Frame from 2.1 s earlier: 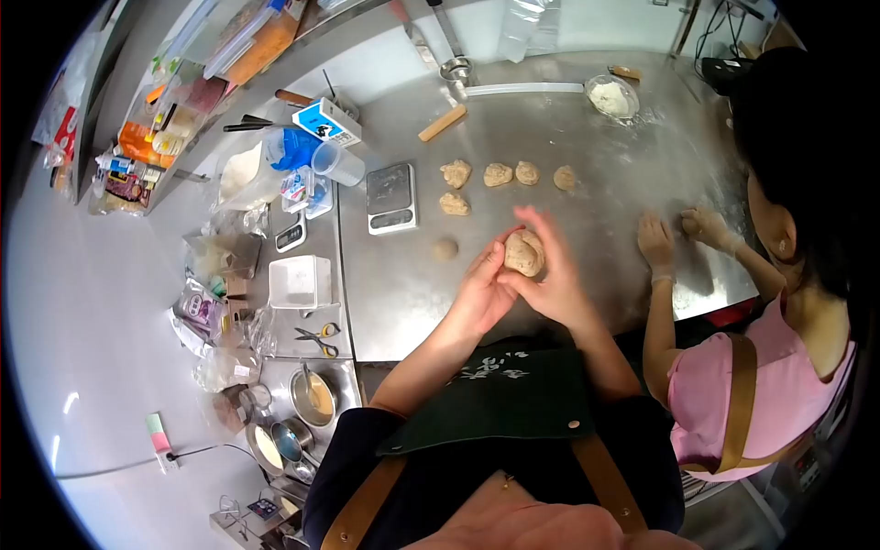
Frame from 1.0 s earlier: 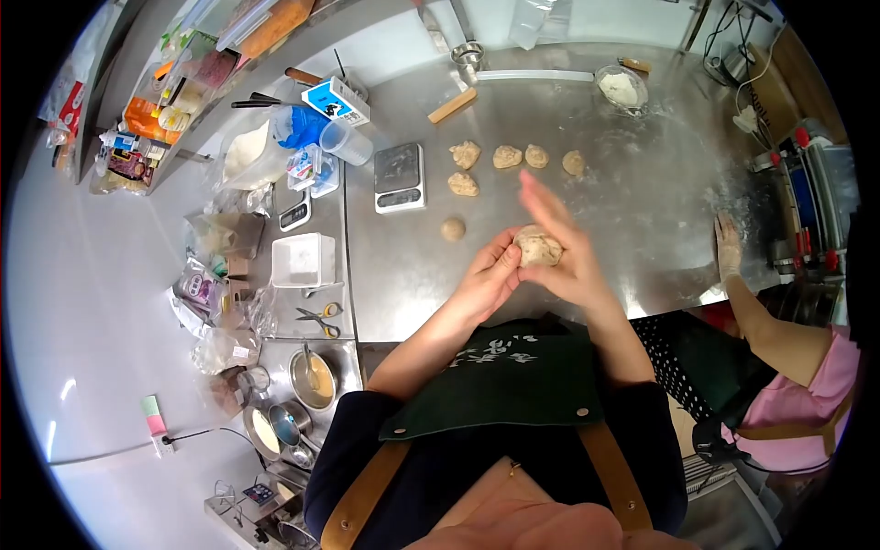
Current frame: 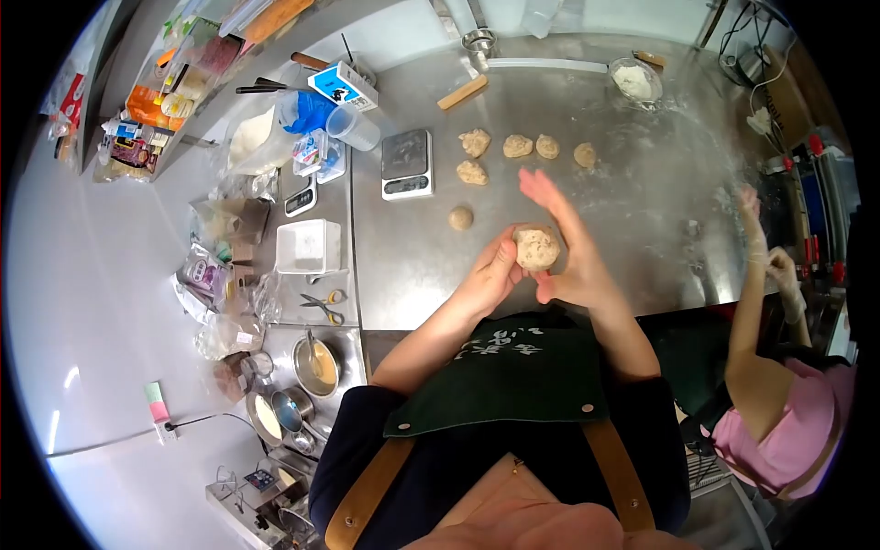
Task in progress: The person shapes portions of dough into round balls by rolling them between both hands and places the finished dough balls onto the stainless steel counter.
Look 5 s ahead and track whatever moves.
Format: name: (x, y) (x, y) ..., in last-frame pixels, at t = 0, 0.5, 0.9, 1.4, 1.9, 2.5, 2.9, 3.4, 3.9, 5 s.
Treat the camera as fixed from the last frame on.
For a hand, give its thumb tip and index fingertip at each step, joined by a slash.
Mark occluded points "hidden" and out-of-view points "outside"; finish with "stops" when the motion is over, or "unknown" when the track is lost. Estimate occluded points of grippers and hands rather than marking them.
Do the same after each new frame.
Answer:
speckled dough ball: (536, 247) (521, 241) (514, 272) (512, 241) (510, 233) (514, 236) (519, 229) (519, 227) (524, 231) (528, 228)
left hand: (503, 236)/(545, 226) (489, 231)/(537, 230) (515, 272)/(516, 265) (512, 253)/(509, 222) (497, 233)/(503, 215) (495, 230)/(507, 219) (505, 230)/(514, 218) (502, 220)/(513, 207) (513, 243)/(519, 225) (512, 224)/(520, 212)
right hand: (532, 245)/(518, 210) (521, 232)/(516, 193) (529, 263)/(528, 250) (518, 252)/(522, 235) (517, 243)/(534, 221) (522, 245)/(539, 222) (523, 231)/(535, 210) (528, 235)/(542, 214) (530, 230)/(539, 213) (533, 235)/(548, 212)

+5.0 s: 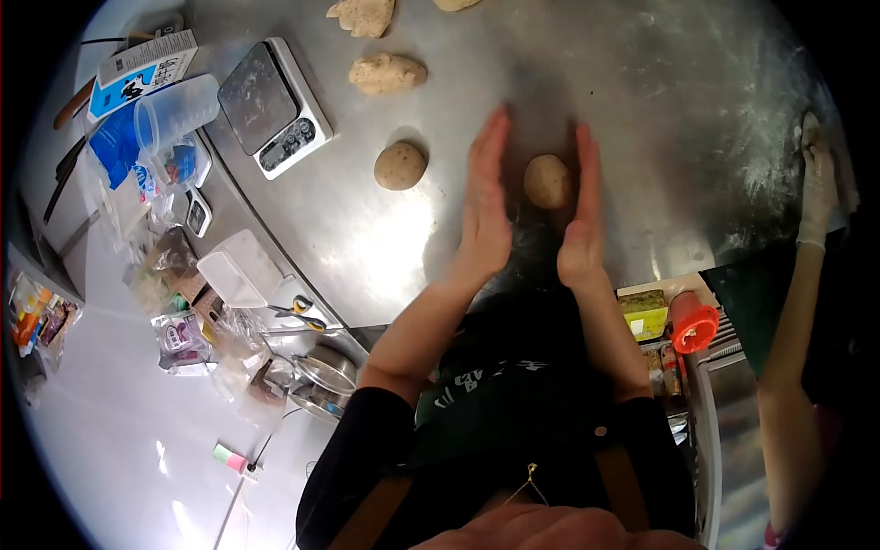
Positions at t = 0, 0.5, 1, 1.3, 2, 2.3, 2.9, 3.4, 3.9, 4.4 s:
left hand: (509, 187)/(517, 128) (531, 221)/(530, 156) (545, 215)/(546, 148) (547, 220)/(553, 152) (511, 191)/(518, 131) (508, 184)/(514, 126) (534, 224)/(531, 161) (535, 224)/(539, 163) (541, 200)/(537, 133) (529, 224)/(517, 155)
right hand: (567, 219)/(583, 128) (568, 198)/(566, 119) (556, 227)/(570, 138) (561, 223)/(573, 137) (546, 217)/(568, 138) (549, 220)/(572, 134) (564, 214)/(574, 132) (574, 199)/(573, 118) (566, 217)/(575, 136) (579, 200)/(586, 115)

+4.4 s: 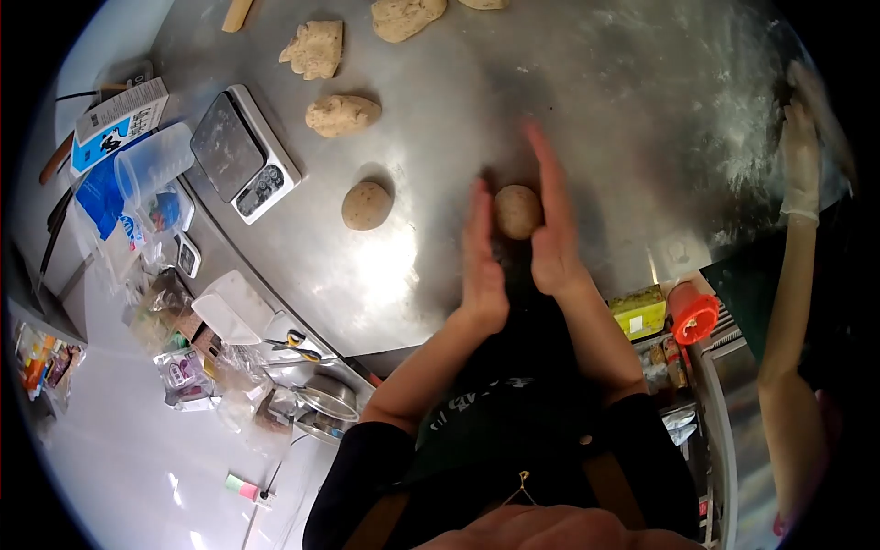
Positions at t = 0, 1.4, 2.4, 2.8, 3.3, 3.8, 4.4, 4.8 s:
speckled dough ball: (517, 212) (518, 218) (460, 204) (416, 173) stops
left hand: (494, 255)/(478, 184) (516, 267)/(505, 192) (481, 239)/(482, 202) (380, 166)/(326, 126) (358, 131)/(340, 87) (356, 139)/(360, 100) (361, 138)/(366, 104) (346, 117)/(345, 98)
right hand: (538, 231)/(544, 135) (552, 253)/(552, 163) (605, 240)/(613, 203) (599, 235)/(613, 205) (597, 236)/(614, 208) (597, 240)/(616, 216) (597, 248)/(615, 227) (589, 241)/(603, 221)

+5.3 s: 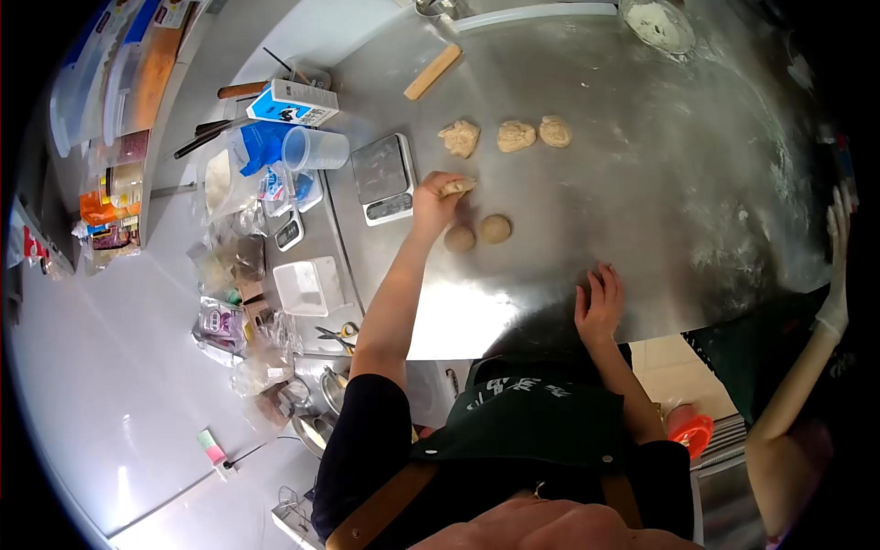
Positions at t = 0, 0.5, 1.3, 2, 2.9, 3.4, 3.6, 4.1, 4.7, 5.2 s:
rough dough portion: (457, 187) (444, 181) (449, 183) (568, 214) (540, 286) (515, 302) (500, 295) (495, 306) (498, 314) (516, 308)
left hand: (458, 192)/(463, 178) (445, 187)/(446, 171) (449, 186)/(445, 173) (560, 214)/(563, 200) (531, 286)/(534, 275) (500, 304)/(505, 292) (486, 295)/(491, 282) (485, 302)/(491, 288) (486, 311)/(491, 299) (503, 305)/(506, 292)
right hand: (583, 287)/(592, 273) (529, 220)/(528, 209) (472, 181)/(483, 177) (574, 230)/(591, 190) (656, 36)/(656, 34) (649, 109)/(647, 106) (600, 209)/(600, 208) (596, 280)/(596, 255) (580, 207)/(592, 171) (585, 175)/(596, 143)

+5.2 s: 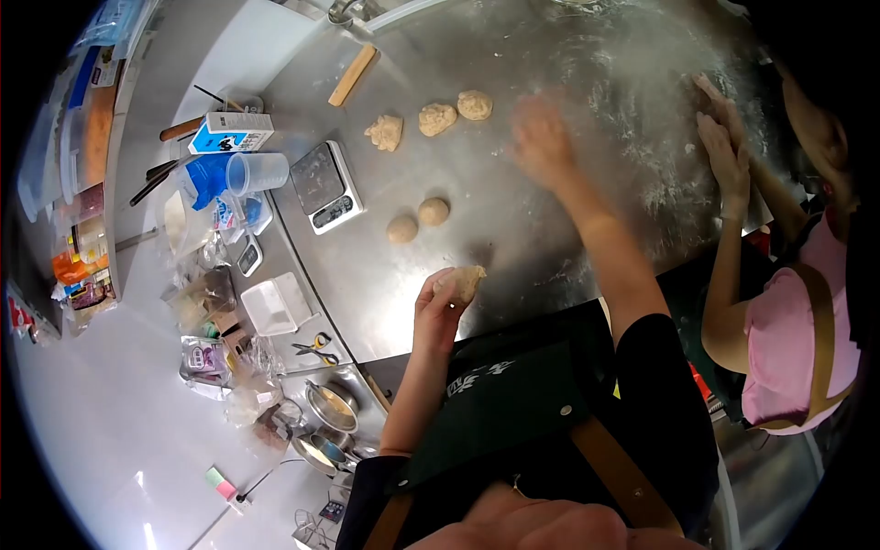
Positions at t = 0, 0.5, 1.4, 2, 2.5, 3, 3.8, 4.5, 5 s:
rough dough portion: (463, 283) (516, 236) (539, 190) (526, 181) (521, 180) (513, 179) (523, 190) (528, 204) (525, 212)
left hand: (449, 283)/(451, 270) (497, 231)/(504, 218) (526, 179)/(533, 163) (521, 187)/(517, 162) (507, 200)/(515, 178) (508, 222)/(514, 190) (512, 184)/(513, 168) (519, 203)/(519, 182) (517, 232)/(510, 204)
right hand: (512, 141)/(518, 108) (550, 192)/(519, 188) (559, 167)/(541, 161) (532, 201)/(542, 169) (530, 219)/(522, 199) (527, 214)/(523, 187) (544, 192)/(544, 174) (545, 192)/(549, 181) (529, 164)/(533, 161)

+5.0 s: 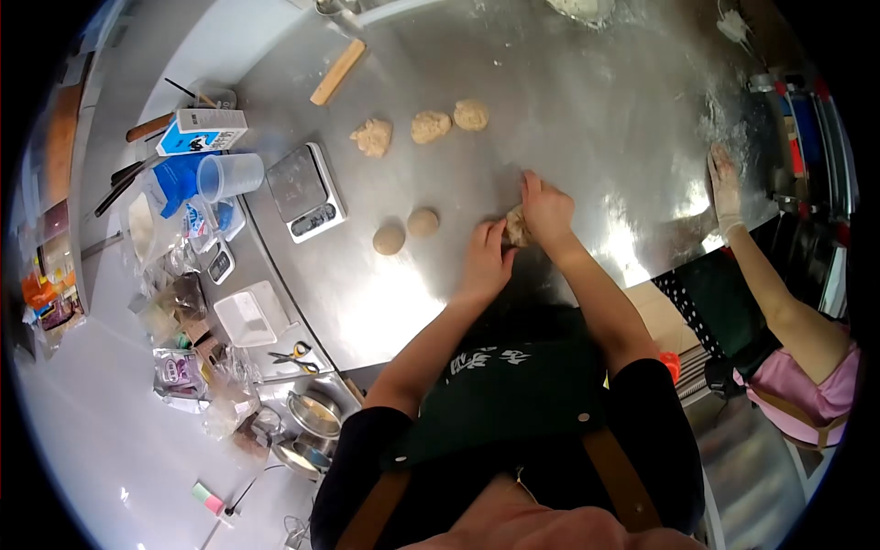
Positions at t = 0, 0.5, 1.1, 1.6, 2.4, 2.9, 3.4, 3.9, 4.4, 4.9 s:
rough dough portion: (517, 227) (523, 222) (530, 219) (536, 225) (528, 224) (532, 222) (523, 226) (519, 226) (512, 214) (512, 229)
left hand: (507, 246)/(503, 220) (515, 238)/(513, 217) (535, 235)/(533, 190) (539, 253)/(522, 216) (530, 239)/(529, 206) (527, 234)/(527, 214) (518, 245)/(507, 210) (515, 243)/(511, 218) (512, 228)/(508, 205) (519, 242)/(511, 211)
right hand: (522, 179)/(527, 176) (525, 175)/(530, 176) (537, 188)/(542, 183) (553, 216)/(560, 211) (541, 208)/(541, 203) (545, 182)/(548, 182) (544, 180)/(546, 181) (534, 187)/(535, 187) (528, 174)/(529, 174) (526, 179)/(527, 181)

